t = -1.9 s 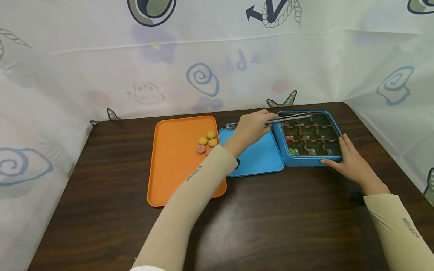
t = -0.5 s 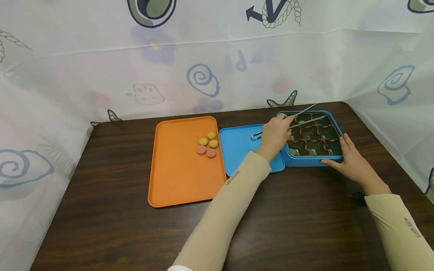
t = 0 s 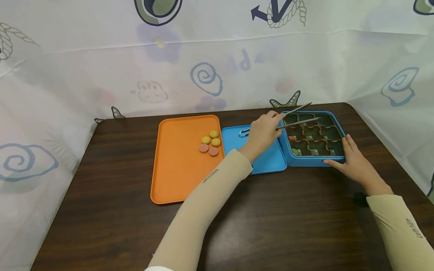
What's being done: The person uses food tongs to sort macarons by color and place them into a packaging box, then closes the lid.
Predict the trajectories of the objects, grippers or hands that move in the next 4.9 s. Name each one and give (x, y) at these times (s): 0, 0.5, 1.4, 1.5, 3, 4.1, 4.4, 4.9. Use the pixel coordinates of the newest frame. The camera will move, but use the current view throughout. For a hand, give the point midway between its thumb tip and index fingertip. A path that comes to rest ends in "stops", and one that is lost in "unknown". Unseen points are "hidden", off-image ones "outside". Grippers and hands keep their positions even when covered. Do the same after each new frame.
metal food tongs: (280, 123) (264, 121) (189, 147) (186, 148) (172, 153) (183, 144) (203, 137) (248, 126)
pink macaron: (203, 148) (203, 148) (203, 148) (203, 148) (203, 148) (217, 135) (239, 130) (280, 125)
left hand: (278, 121) (261, 121) (190, 147) (187, 148) (172, 154) (183, 144) (203, 138) (244, 129)

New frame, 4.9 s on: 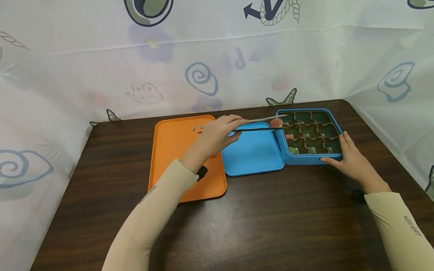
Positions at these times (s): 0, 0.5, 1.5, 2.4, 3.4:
metal food tongs: (243, 126) (274, 126) (283, 134) (213, 136) (170, 149)
pink macaron: (276, 123) (302, 124) hidden (305, 135) (305, 135)
left hand: (239, 128) (271, 127) (279, 134) (212, 136) (169, 148)

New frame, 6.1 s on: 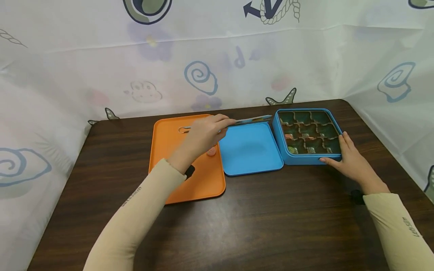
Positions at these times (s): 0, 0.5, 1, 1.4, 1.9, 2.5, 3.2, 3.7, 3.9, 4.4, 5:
metal food tongs: (229, 123) (276, 132) (287, 140) (289, 139) (278, 138) (230, 127) (176, 134) (176, 140) (178, 139) stops
yellow macaron: (261, 118) (280, 130) (297, 141) (311, 150) stops
left hand: (226, 126) (271, 133) (283, 141) (285, 141) (274, 139) (228, 127) (178, 133) (176, 140) (179, 140) stops

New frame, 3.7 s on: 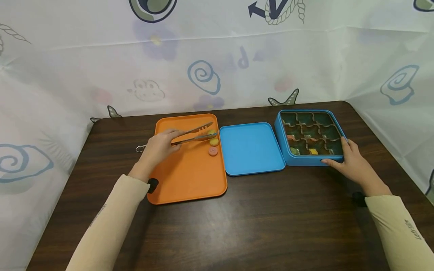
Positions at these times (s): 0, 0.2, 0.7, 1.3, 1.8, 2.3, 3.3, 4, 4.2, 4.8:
metal food tongs: (178, 139) (181, 138) (182, 139) (183, 137) (203, 125) (249, 113) (301, 121) (307, 123) (304, 123) (290, 121)
left hand: (178, 139) (181, 139) (184, 140) (184, 137) (203, 124) (247, 114) (297, 123) (304, 123) (301, 123) (287, 121)

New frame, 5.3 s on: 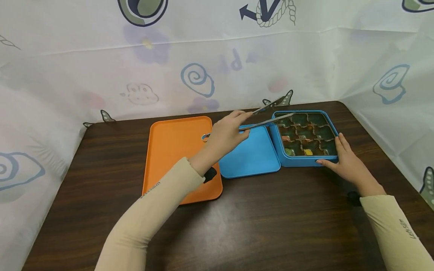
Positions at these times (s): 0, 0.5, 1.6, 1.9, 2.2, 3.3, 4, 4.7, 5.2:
metal food tongs: (247, 122) (197, 137) (176, 151) (176, 152) (176, 152) (207, 133) (250, 123) (290, 130) (301, 134)
left hand: (245, 122) (198, 136) (177, 152) (177, 153) (178, 153) (206, 134) (247, 124) (286, 130) (298, 136)

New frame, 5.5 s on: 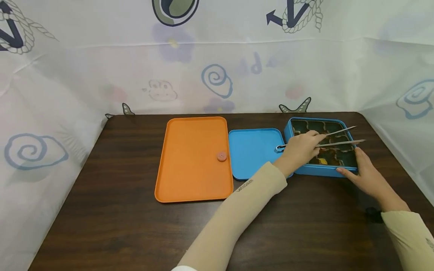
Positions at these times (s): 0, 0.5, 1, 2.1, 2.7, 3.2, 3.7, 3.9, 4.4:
metal food tongs: (319, 141) (313, 146) (259, 160) (184, 162) (188, 160) stops
left hand: (317, 142) (308, 146) (257, 158) (183, 163) (188, 161) stops

